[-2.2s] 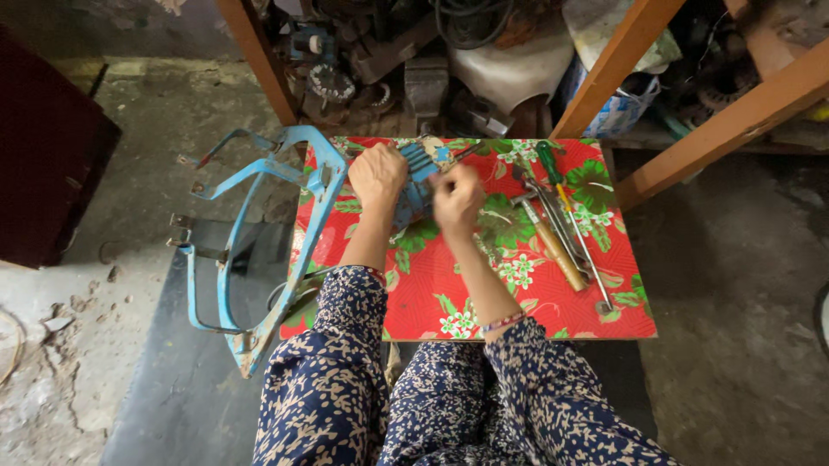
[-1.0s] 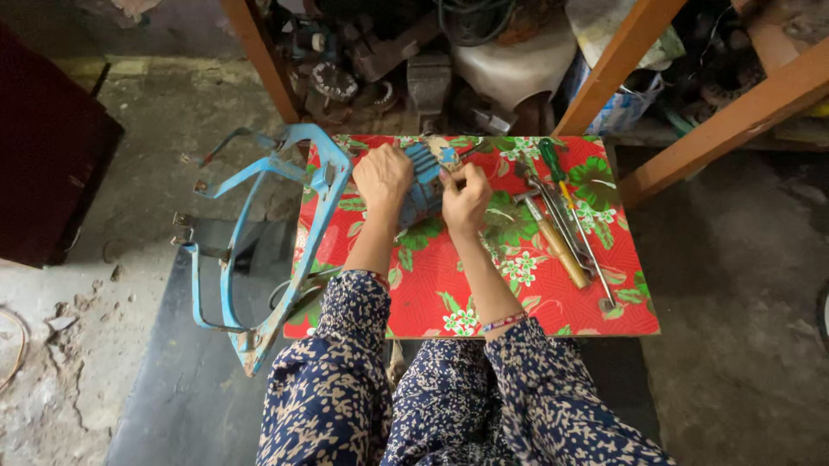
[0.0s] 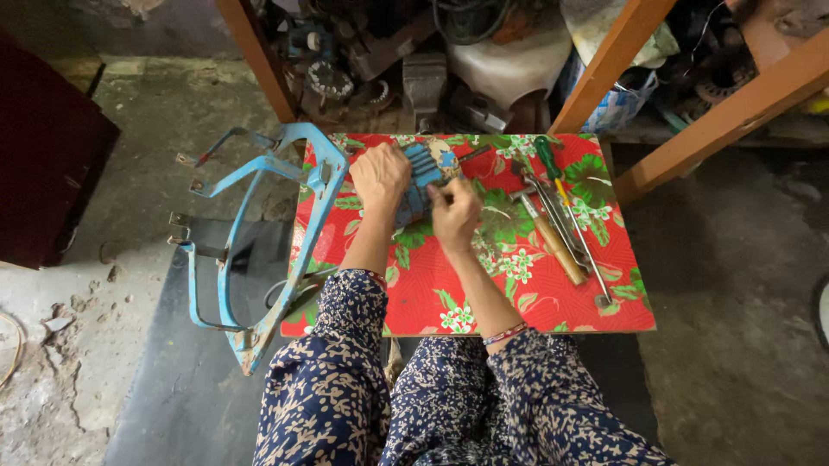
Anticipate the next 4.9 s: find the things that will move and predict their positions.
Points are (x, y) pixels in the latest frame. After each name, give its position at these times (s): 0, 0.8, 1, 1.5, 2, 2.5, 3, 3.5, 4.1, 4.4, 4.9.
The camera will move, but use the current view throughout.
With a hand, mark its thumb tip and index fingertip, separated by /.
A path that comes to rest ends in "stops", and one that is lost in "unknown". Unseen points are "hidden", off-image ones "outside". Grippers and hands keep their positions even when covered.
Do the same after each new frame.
blue electric motor with cord: (412, 179) (413, 181) (413, 181) (411, 180) (410, 181) (409, 179) (411, 178) (413, 180) (416, 180) (423, 197) (436, 227)
left hand: (393, 148)/(390, 164) (392, 147)/(391, 163) (395, 143)/(392, 164) (394, 143)/(389, 162) (394, 142)/(389, 163) (394, 141)/(389, 162) (392, 140)/(388, 161) (392, 146)/(389, 162) (395, 149)/(391, 164) (406, 171)/(394, 179) (431, 238)/(422, 218)
right hand: (434, 179)/(451, 189) (434, 185)/(449, 194) (435, 185)/(450, 192) (430, 183)/(446, 188) (428, 180)/(445, 185) (434, 181)/(451, 191) (431, 179)/(447, 187) (429, 178)/(446, 185) (449, 182)/(463, 191) (483, 182)/(497, 192) (458, 169)/(473, 171)

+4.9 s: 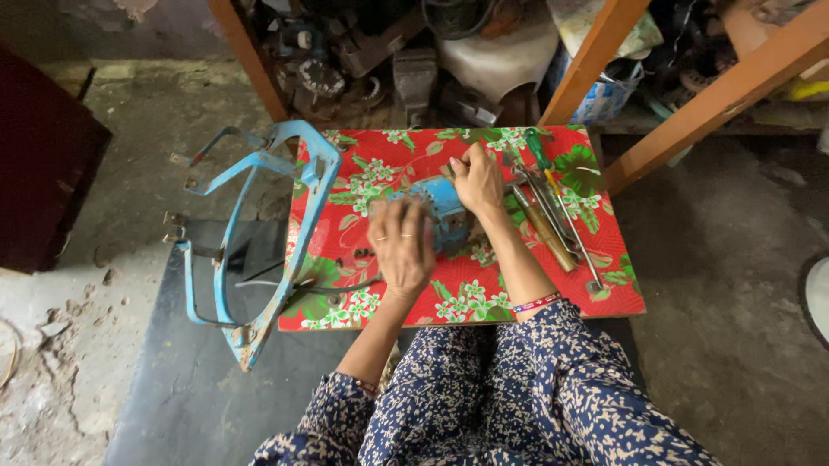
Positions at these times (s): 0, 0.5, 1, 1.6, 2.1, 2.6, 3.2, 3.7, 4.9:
blue electric motor with cord: (431, 215) (432, 214) (421, 194) (420, 192) (410, 190) (428, 201) stops
small piece of sandpaper: (448, 171) (454, 170) hidden hidden (418, 132) (461, 180) (453, 170) (442, 188) hidden
left hand: (426, 225)/(417, 206) (382, 190)/(383, 193) (398, 149)/(392, 165) (393, 152)/(368, 168) (375, 161)/(361, 184) (401, 178)/(382, 163) (407, 177)/(394, 179) (412, 173)/(401, 180) (412, 182)/(402, 186)
right hand: (452, 158)/(466, 160) (467, 156)/(478, 166) (479, 157)/(492, 156) (447, 135)/(460, 136) (419, 120)/(431, 121) (470, 170)/(478, 174) (456, 173)/(466, 176) (440, 184)/(450, 182) (434, 176)/(445, 177)

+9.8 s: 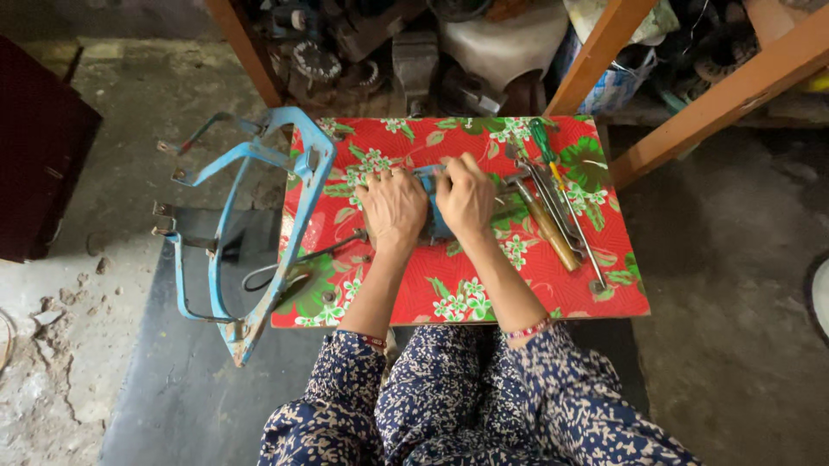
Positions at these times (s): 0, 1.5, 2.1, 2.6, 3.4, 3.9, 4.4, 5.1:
small piece of sandpaper: hidden hidden (494, 172) (486, 199) (460, 194) (441, 191) (437, 181) hidden
right hand: (439, 175)/(447, 173) (436, 173)/(446, 178) (493, 157)/(505, 167) (487, 180)/(481, 170) (444, 172)/(429, 151) (435, 196)/(441, 170) (450, 189)/(442, 176) (445, 191)/(432, 169)

